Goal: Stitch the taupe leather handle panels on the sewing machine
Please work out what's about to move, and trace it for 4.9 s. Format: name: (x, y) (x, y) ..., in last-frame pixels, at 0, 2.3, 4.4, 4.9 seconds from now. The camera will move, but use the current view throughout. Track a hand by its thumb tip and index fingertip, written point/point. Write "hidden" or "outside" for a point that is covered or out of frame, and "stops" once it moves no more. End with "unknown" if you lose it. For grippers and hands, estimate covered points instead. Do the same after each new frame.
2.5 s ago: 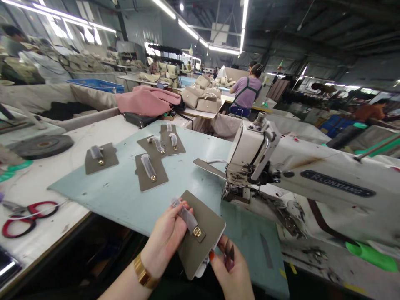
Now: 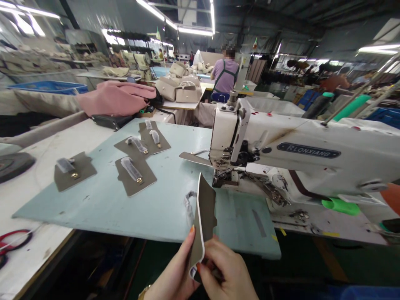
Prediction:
taupe leather panel with plastic-wrapped handle: (203, 221) (193, 270) (188, 282) (189, 284)
small dark thread snips: (216, 272) (263, 271) (230, 277) (230, 277)
left hand: (199, 229)/(215, 239) (150, 232)/(155, 233) unknown
right hand: (202, 267)/(195, 265) (250, 279)/(243, 275) (205, 277)/(216, 299) (204, 273)/(217, 297)

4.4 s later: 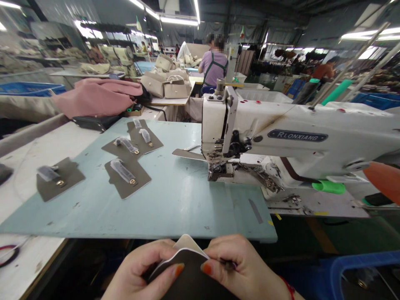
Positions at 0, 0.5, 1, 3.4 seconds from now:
taupe leather panel with plastic-wrapped handle: (188, 275) (189, 277) (197, 280) (186, 197)
small dark thread snips: (228, 265) (228, 265) (231, 262) (213, 223)
right hand: (203, 268)/(217, 287) (203, 264)/(218, 285) (205, 258)/(204, 276) (197, 208)/(196, 221)

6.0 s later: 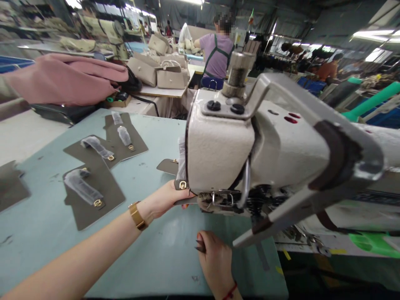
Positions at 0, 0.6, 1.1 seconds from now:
taupe leather panel with plastic-wrapped handle: (182, 171) (176, 171) (168, 190)
left hand: (198, 194)/(193, 200) (194, 195)/(193, 199) (192, 201)/(194, 207)

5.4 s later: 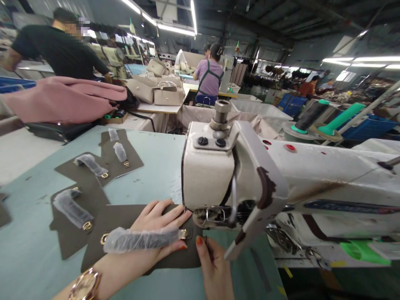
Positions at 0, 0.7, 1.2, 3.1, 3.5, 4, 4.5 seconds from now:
taupe leather panel with plastic-wrapped handle: (145, 238) (150, 231) (147, 233) (145, 213) (166, 222) (160, 224) hidden
small dark thread snips: hidden (212, 253) (211, 250) (210, 234) (209, 233) (213, 265) (201, 276)
left hand: (184, 241)/(190, 214) (180, 231)/(185, 213) (182, 228)/(186, 210) unknown
right hand: (199, 239)/(194, 257) (200, 242)/(192, 261) (199, 242)/(192, 269) (198, 221)/(199, 248) (195, 225)/(201, 249) (204, 256)/(200, 267) (208, 279)/(198, 273)

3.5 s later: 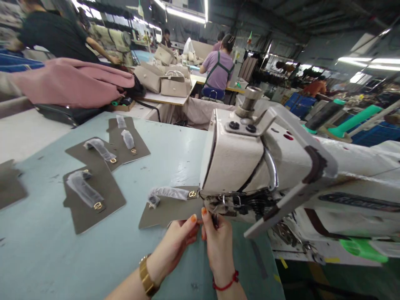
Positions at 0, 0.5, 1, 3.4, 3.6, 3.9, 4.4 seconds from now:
taupe leather panel with plastic-wrapped handle: (174, 207) (169, 208) hidden (157, 249) (170, 261) (193, 268) (192, 267)
small dark thread snips: (214, 220) (216, 249) (203, 259) (203, 230) (208, 231) (215, 223) (219, 262)
left hand: (196, 217)/(201, 227) (197, 212)/(192, 230) unknown
right hand: (202, 212)/(206, 234) (208, 241)/(203, 250) (209, 262)/(200, 256) (193, 218)/(193, 237) (198, 223)/(200, 239) (206, 223)/(205, 234) (205, 252)/(204, 269)

